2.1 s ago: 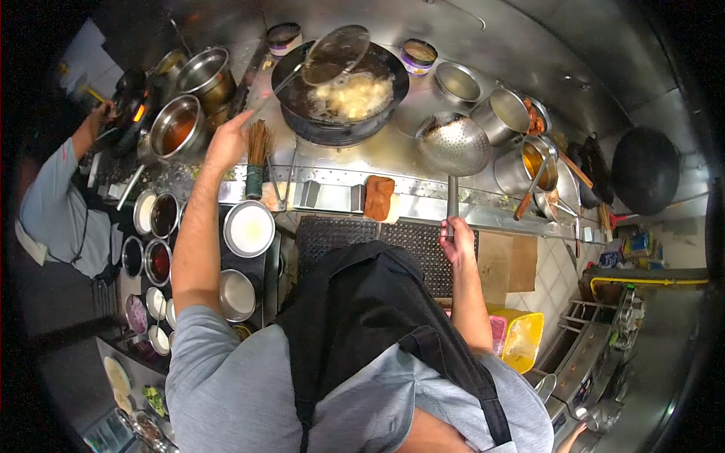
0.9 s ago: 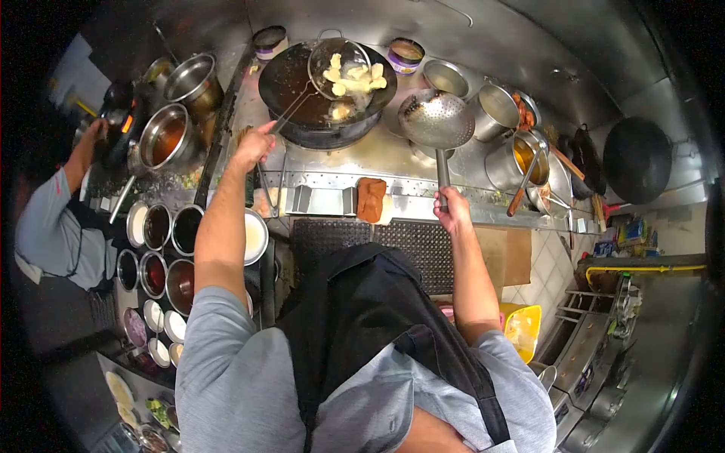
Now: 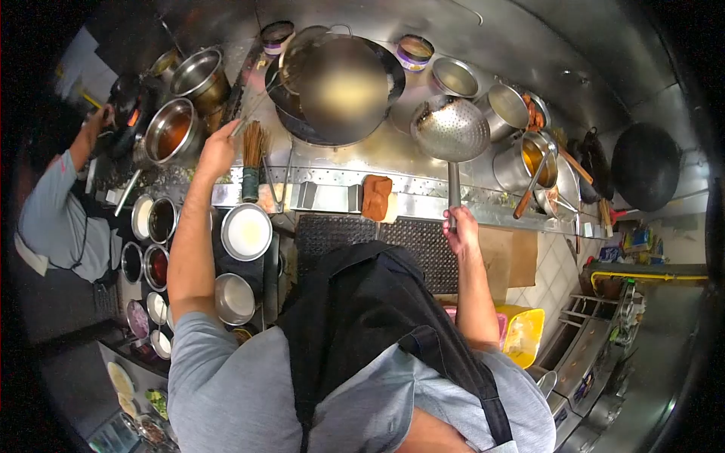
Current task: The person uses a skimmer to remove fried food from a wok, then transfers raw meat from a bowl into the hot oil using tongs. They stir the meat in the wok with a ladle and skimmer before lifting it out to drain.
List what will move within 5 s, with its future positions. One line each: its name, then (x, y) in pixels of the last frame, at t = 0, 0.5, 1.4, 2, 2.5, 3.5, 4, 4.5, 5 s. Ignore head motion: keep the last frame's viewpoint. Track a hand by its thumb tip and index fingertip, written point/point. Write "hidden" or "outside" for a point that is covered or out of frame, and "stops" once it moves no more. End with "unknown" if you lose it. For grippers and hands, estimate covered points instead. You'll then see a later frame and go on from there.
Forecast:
wire mesh skimmer: (298, 62) (317, 105) (381, 80) (376, 54) (271, 26) (193, 71) stops
perforated steel ladle: (451, 135) (438, 122) (426, 122) (448, 144) (444, 150) (451, 158) stops
metal tongs: (279, 179) (279, 179) (279, 179) (279, 179) (279, 179) (278, 174) (282, 193) (307, 359) outside
golden fried food pieces: hidden hidden (413, 83) (451, 137) (447, 141) (452, 148) stops
left hand: (233, 138)/(237, 122) (280, 160)/(280, 142) (317, 169)/(315, 146) (322, 159)/(318, 139) (255, 61)/(256, 53) (272, 193)/(268, 186) (297, 197)/(296, 198) (363, 370)/(327, 376) outside
right hand: (453, 209)/(452, 208) (444, 188)/(443, 189) (435, 188)/(433, 187) (450, 198)/(446, 198) (451, 216)/(446, 216) (461, 228)/(460, 224) (478, 231)/(485, 213) (382, 293)/(374, 291) (365, 444)/(360, 444)

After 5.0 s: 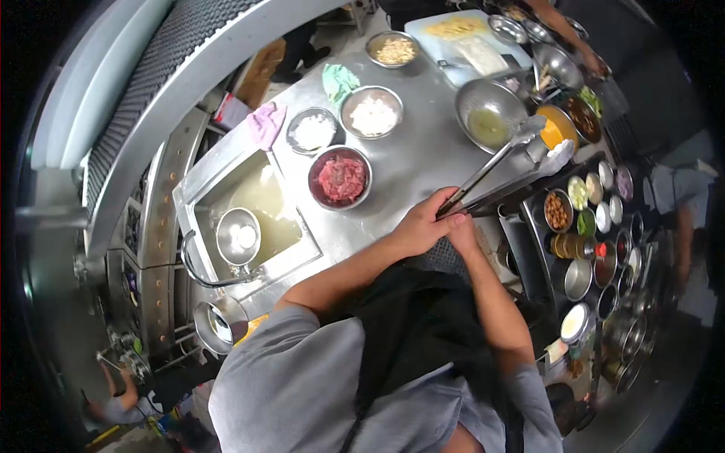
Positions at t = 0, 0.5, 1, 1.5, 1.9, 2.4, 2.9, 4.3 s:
metal tongs: (498, 176) (431, 135) (522, 210) (545, 365) (554, 382) (566, 375) (556, 361) (530, 404)
steel bowl for battered meat: (372, 112) (372, 113) (540, 259) (548, 390) (540, 394) (546, 389) (548, 390) (523, 434)
white battered meat pieces: (373, 116) (373, 115) (543, 262) (545, 394) (539, 395) (544, 389) (548, 389) (519, 435)
left hand: (461, 219)/(456, 191) (404, 180)/(398, 163) (490, 216)/(506, 190) (548, 359)/(561, 355) (569, 374)/(578, 380) (588, 368)/(585, 381) (569, 350)/(571, 350) (540, 403)/(547, 402)
right hand: (437, 211)/(437, 203) (390, 127)/(390, 129) (536, 286)/(533, 285) (532, 401)/(530, 398) (521, 403)/(520, 399) (525, 398)/(524, 395) (526, 399)/(528, 396) (504, 433)/(504, 430)

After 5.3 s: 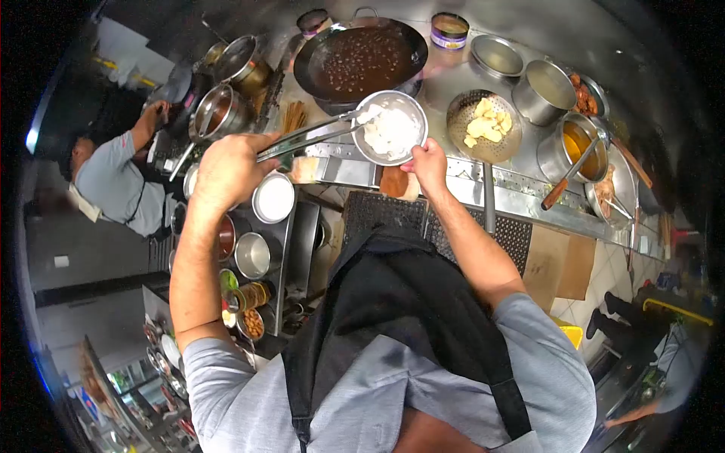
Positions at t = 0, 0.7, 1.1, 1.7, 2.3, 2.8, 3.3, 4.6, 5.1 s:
metal tongs: (317, 134) (285, 65) (290, 65) (344, 109) (336, 81) (377, 110) (342, 59) (340, 83) (300, 78)
steel bowl for battered meat: (390, 128) (387, 124) (404, 131) (416, 125) (422, 127) (429, 121) (423, 117) (416, 119) (419, 122)
white battered meat pieces: (391, 131) (385, 127) (402, 135) (416, 129) (420, 130) (430, 126) (422, 122) (416, 125) (417, 127)
left hand: (271, 165)/(273, 138) (256, 86)/(256, 70) (274, 91)/(266, 79) (306, 129)/(312, 104) (317, 100)/(313, 84) (341, 124)/(347, 104) (294, 79)/(297, 56) (291, 102)/(297, 77) (280, 99)/(275, 87)
right hand: (414, 147)/(413, 150) (407, 147)/(406, 146) (426, 155)/(423, 153) (437, 148)/(434, 146) (442, 150)/(439, 149) (447, 145)/(447, 150) (443, 141)/(440, 141) (437, 141)/(437, 144) (440, 146)/(436, 144)

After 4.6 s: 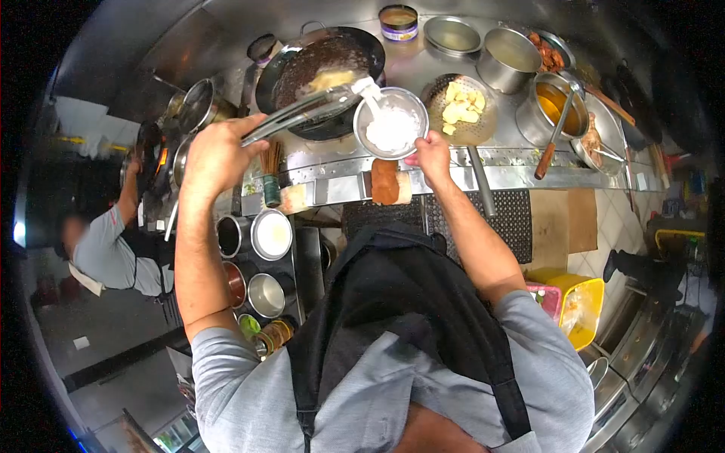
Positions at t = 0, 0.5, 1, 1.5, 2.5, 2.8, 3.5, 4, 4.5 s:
metal tongs: (306, 112) (264, 112) (342, 133) (288, 103) (342, 132) (301, 115) (280, 110) (325, 130) (287, 120)
left hand: (263, 145)/(261, 118) (251, 139)/(243, 128) (308, 160)/(309, 135) (249, 141)/(246, 115) (311, 155)/(313, 134) (261, 148)/(258, 122) (259, 137)/(248, 118) (289, 157)/(290, 132) (264, 142)/(256, 133)

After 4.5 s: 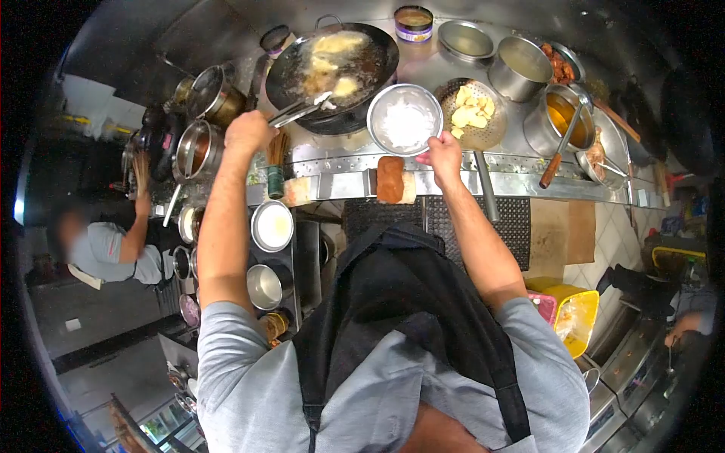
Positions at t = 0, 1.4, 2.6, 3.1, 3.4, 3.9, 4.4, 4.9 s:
metal tongs: (299, 111) (326, 82) (375, 123) (382, 122) (384, 138) (310, 112) (280, 139) (472, 245)
steel bowl for battered meat: (404, 120) (407, 117) (423, 124) (421, 123) (421, 122) (405, 109) (452, 169) (511, 405)
white battered meat pieces: (406, 125) (367, 69) (326, 71) stops
left hand: (274, 131)/(266, 122) (292, 102)/(289, 83) (345, 152)/(349, 123) (349, 154)/(348, 126) (346, 162)/(345, 136) (275, 141)/(277, 119) (284, 154)/(275, 134) (439, 269)/(441, 243)
right hand: (430, 139)/(426, 139) (432, 138)/(429, 137) (449, 145)/(451, 153) (446, 143)/(449, 153) (448, 143)/(451, 154) (430, 129)/(433, 139) (469, 203)/(468, 200) (491, 419)/(490, 418)

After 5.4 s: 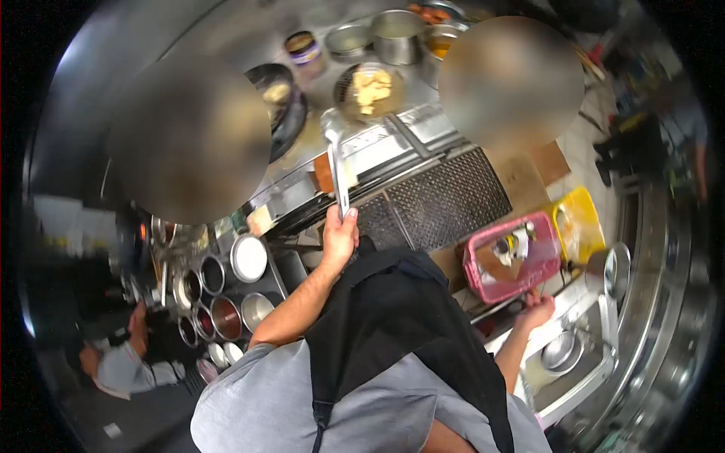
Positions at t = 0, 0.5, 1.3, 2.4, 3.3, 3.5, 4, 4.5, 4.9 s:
perforated steel ladle: (373, 95) (373, 95) (362, 97) (295, 405) outside outside (251, 446) (259, 390) outside
metal tongs: (336, 168) (250, 205) hidden hidden hidden hidden hidden hidden hidden
golden fried food pieces: (370, 88) (370, 88) (360, 93) (290, 417) outside outside stops
left hand: (355, 209)/(351, 214) (266, 212)/(274, 218) (301, 232)/(294, 229) (413, 384)/(409, 382) (437, 397)/(433, 399) (451, 405)/(446, 407) (402, 435)/(397, 436) (392, 374)/(388, 372) (394, 404)/(390, 403)
right hand: (548, 294)/(544, 288) (349, 179)/(348, 178) (399, 134)/(401, 136) (363, 372)/(353, 368) (280, 452)/(280, 448) outside/(281, 451) (295, 431)/(294, 429) (327, 369)/(316, 363) (290, 439)/(287, 435)

